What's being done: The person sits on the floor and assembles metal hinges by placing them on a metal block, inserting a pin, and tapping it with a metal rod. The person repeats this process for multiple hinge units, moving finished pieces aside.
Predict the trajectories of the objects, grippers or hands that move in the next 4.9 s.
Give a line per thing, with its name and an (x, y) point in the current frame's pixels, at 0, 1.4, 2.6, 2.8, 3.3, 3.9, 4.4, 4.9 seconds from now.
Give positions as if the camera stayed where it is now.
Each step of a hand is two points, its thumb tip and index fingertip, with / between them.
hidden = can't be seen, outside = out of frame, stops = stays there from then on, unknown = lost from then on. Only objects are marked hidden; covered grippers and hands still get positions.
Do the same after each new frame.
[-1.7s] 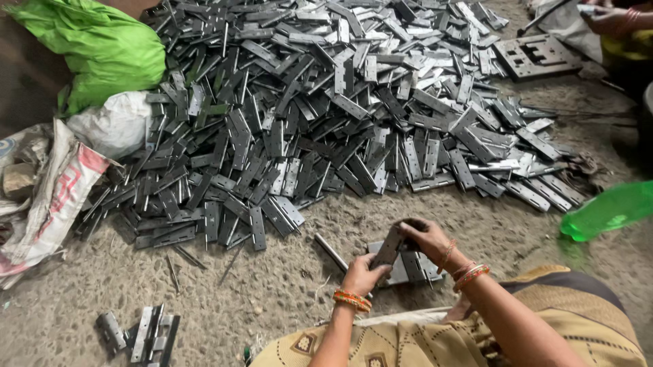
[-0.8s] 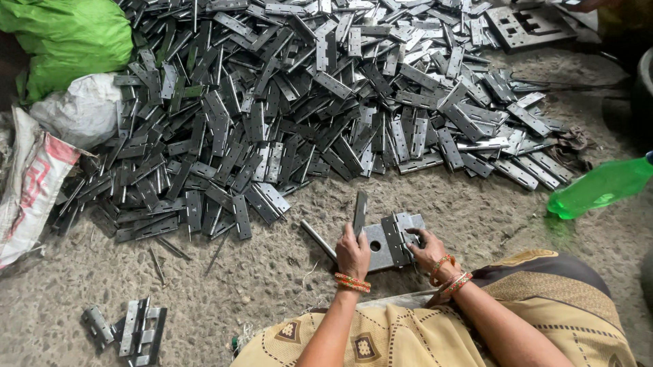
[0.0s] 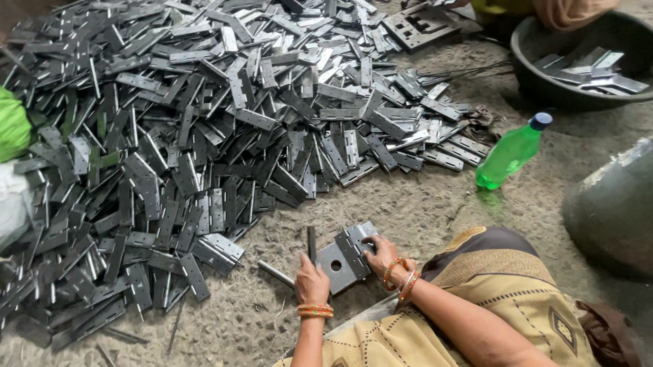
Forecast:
metal hinge: (311, 246) (347, 251) (328, 255) (316, 256) hidden hidden hidden hidden
metal hinge: (225, 248) (225, 248) (225, 248) (225, 248) (225, 248) (225, 248) (248, 261) (293, 269)
left hand: (319, 266)/(305, 257) (336, 263)/(333, 266) (349, 287)/(343, 279) (330, 269)/(325, 268) (157, 330)/(159, 322) (139, 343)/(143, 332) (237, 286)/(248, 283) (304, 274)/(308, 272)
right hand: (364, 252)/(365, 242) (354, 248)/(349, 245) (359, 246)/(357, 235) (350, 242)/(352, 229) (259, 262)/(257, 249) (235, 259)/(245, 244) (259, 257)/(261, 254) (350, 275)/(344, 267)

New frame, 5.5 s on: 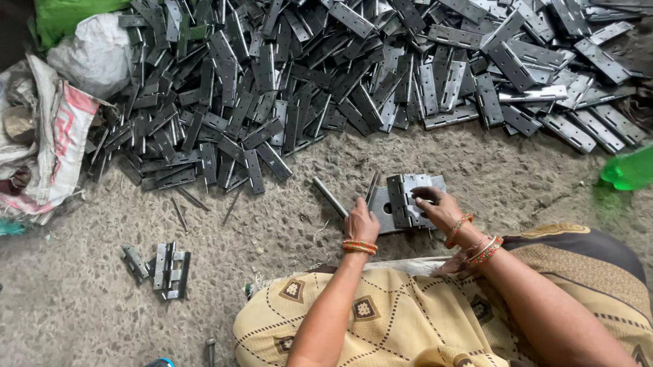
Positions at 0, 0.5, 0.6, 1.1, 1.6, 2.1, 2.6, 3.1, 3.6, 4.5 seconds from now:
stack of metal hinges: (410, 200) (410, 200) (410, 200) (410, 200) (410, 200) (405, 198) (416, 195) (428, 213) (437, 206) (413, 194)
metal hinge: (372, 191) (369, 197) (382, 195) (399, 207) (369, 201) (383, 194) hidden hidden hidden hidden
left hand: (370, 207)/(363, 204) (370, 211)/(362, 207) (381, 213)/(373, 209) (396, 213)/(393, 211) (363, 202)/(360, 207) (391, 209)/(378, 205) (404, 206)/(390, 194) (423, 214)/(419, 202) (438, 221)/(417, 206) (403, 199)/(397, 184)
right hand: (416, 199)/(413, 191) (413, 202)/(409, 196) (410, 202)/(404, 195) (414, 193)/(408, 199) (444, 170)/(431, 174) (444, 178)/(440, 188) (441, 179)/(436, 194) (422, 196)/(433, 210) (416, 196)/(425, 199) (403, 197)/(405, 178)

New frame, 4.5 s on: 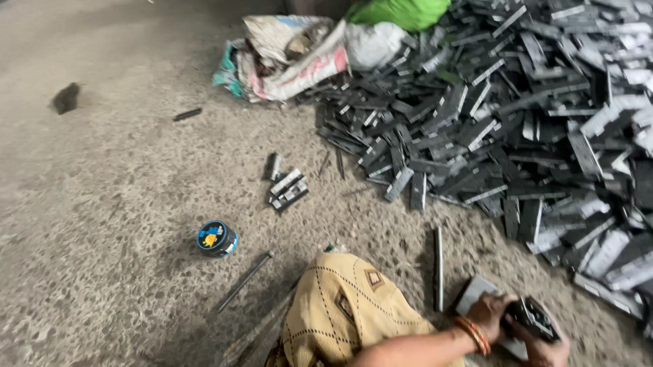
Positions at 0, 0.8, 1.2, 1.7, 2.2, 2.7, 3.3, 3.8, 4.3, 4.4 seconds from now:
metal rod: (439, 269) (435, 260) (435, 256) (429, 253) (524, 294) (524, 284) (537, 316) (425, 178) (520, 303) (542, 273)
stack of metal hinges: (533, 319) (523, 309) (523, 309) (530, 310) (529, 312) (527, 314) (531, 317) (530, 321) (532, 317) (523, 315)
left hand: (508, 317)/(515, 301) (436, 283)/(428, 273) (440, 289)/(430, 271) (431, 268)/(423, 280) (498, 309)/(488, 305) (501, 305)/(501, 312) (509, 327)/(498, 325) (451, 198)/(463, 188) (491, 317)/(481, 322) (520, 303)/(516, 309)
right hand: (513, 316)/(528, 303) (495, 307)/(506, 298) (495, 307)/(505, 298) (499, 307)/(508, 299) (498, 308)/(508, 299) (497, 307)/(508, 296) (499, 310)/(507, 298) (500, 316)/(509, 301) (497, 310)/(508, 297) (495, 308)/(506, 297)

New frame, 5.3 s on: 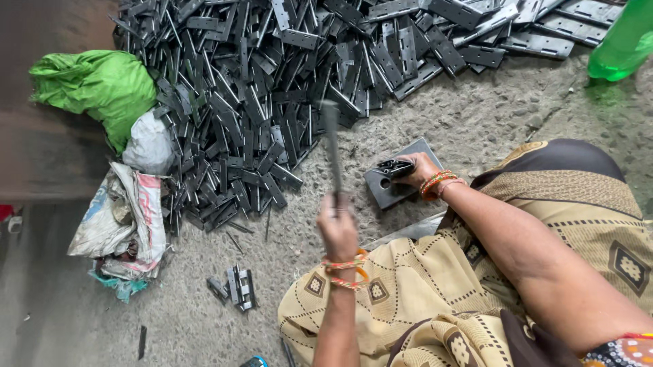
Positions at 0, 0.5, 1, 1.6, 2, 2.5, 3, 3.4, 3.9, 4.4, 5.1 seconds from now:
metal rod: (334, 158) (383, 180) (98, 312) (308, 173) (260, 252) (156, 197) (371, 186) (127, 288) (389, 173) (215, 297) (311, 170)
left hand: (342, 196)/(348, 195) (378, 203)/(373, 205) (140, 308)/(159, 258) (333, 210)/(345, 208) (291, 222)/(314, 203) (250, 228)/(272, 209) (379, 206)/(380, 212) (209, 277)/(243, 237) (384, 205)/(389, 216) (283, 257)/(304, 236) (332, 210)/(343, 217)

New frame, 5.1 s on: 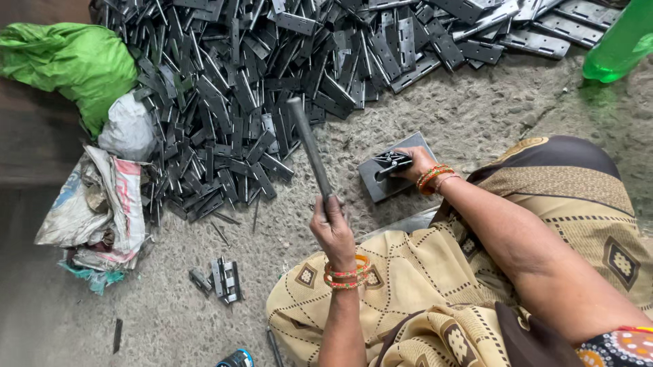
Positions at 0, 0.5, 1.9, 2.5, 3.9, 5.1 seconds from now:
metal rod: (311, 155) (253, 174) (351, 161) (349, 175) (335, 190) (335, 190)
stack of metal hinges: (393, 161) (383, 165) (381, 168) (388, 165) (433, 158) outside
left hand: (332, 197)/(342, 205) (302, 219)/(314, 214) (351, 189)/(357, 204) (350, 202)/(354, 214) (371, 187)/(374, 189) (386, 202)/(388, 200)
right hand: (392, 174)/(388, 157) (382, 176)/(380, 160) (381, 177)/(378, 159) (386, 180)/(381, 163) (421, 150)/(430, 144) (648, 107)/(626, 86)

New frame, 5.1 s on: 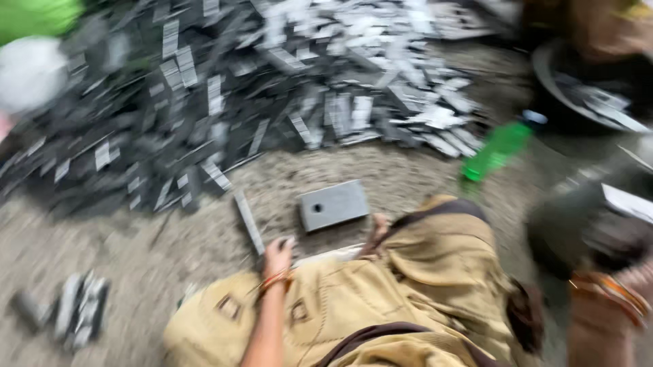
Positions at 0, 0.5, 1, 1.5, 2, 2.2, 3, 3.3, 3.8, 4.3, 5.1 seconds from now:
stack of metal hinges: (624, 209) outside hidden hidden hidden hidden hidden hidden hidden hidden hidden
metal hinge: hidden hidden hidden (278, 128) (278, 128) (278, 128) (288, 158) (290, 155) (306, 185) (329, 182) (322, 191)
left hand: (291, 242)/(292, 241) (283, 239)/(286, 239) (285, 240)/(286, 239) (284, 241)/(285, 239) (285, 219)/(285, 221) (293, 182)/(287, 185) (292, 176)/(285, 181) (280, 167)/(283, 172) (305, 206)/(297, 203) (324, 207)/(319, 205) (317, 206)/(314, 209)
right hand: (484, 169)/(471, 162) outside unknown

